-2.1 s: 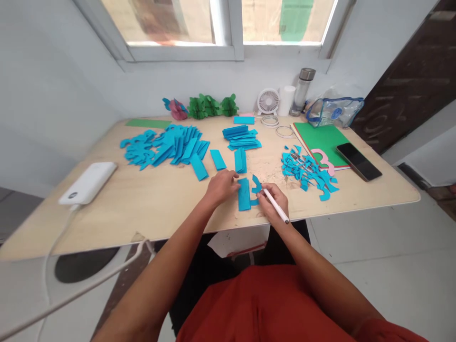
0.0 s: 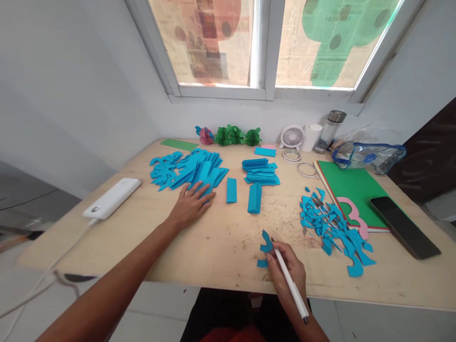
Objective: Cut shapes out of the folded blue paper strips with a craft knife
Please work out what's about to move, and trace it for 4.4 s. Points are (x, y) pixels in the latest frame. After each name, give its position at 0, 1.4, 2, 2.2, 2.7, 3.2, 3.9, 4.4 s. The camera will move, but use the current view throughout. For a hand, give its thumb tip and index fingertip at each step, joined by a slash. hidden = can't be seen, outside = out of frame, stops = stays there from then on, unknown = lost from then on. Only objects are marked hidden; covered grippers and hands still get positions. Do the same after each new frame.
white pen-style craft knife: (291, 283) (298, 277) (297, 283) (295, 283) (293, 284) stops
folded blue paper strip: (205, 175) (203, 188) stops
folded blue paper strip: (232, 190) (232, 190) (234, 222) (198, 185) (192, 186) stops
left hand: (208, 205)/(216, 198) (232, 274)/(237, 265) (209, 225)/(214, 226) (181, 198)/(184, 197) (241, 214)/(243, 205) (250, 209)/(252, 208) stops

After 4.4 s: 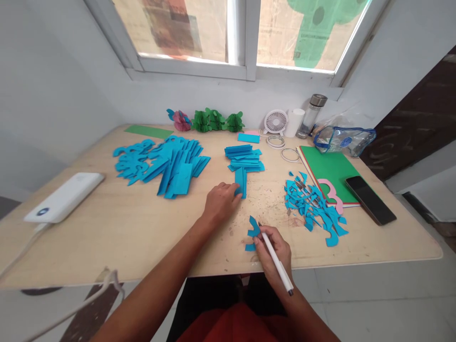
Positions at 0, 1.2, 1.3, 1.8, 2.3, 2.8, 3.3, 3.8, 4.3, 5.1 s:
white pen-style craft knife: (276, 261) (277, 261) (277, 261) (278, 261) (277, 260) (279, 259) (288, 258) (271, 252) (259, 240) (263, 261)
curved blue paper template: (254, 233) (253, 233) (254, 233) (254, 232) (254, 232) (256, 231) (259, 234) (248, 234) (242, 230) (242, 234)
folded blue paper strip: (239, 183) (235, 187) (234, 195) (220, 196) (219, 197) (224, 239) (240, 236) stops
folded blue paper strip: (244, 183) (238, 190) (237, 199) (235, 193) stops
left hand: (238, 195)/(238, 191) (225, 193)/(221, 200) (222, 199)/(217, 207) (215, 207)/(213, 212) (208, 210)/(212, 211) (206, 248)/(209, 249) (235, 249)/(245, 243) (226, 244)/(237, 239) (230, 245)/(237, 240) (229, 246)/(237, 240)
right hand: (257, 239)/(257, 233) (257, 240)/(256, 233) (257, 240)/(257, 233) (257, 240)/(258, 233) (257, 241)/(257, 233) (258, 239)/(259, 232) (260, 240)/(263, 233) (251, 237)/(252, 231) (248, 226)/(247, 223) (253, 243)/(249, 231)

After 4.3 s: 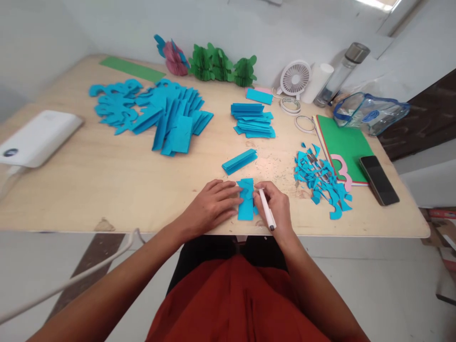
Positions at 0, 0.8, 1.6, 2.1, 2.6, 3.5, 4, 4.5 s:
white pen-style craft knife: (266, 208) (269, 227) (261, 226) (257, 228) (255, 220) (260, 227) stops
right hand: (256, 193)/(254, 191) (261, 210)/(257, 199) (255, 212)/(251, 199) (254, 213)/(246, 199) (250, 208)/(244, 194) (255, 208)/(248, 202) stops

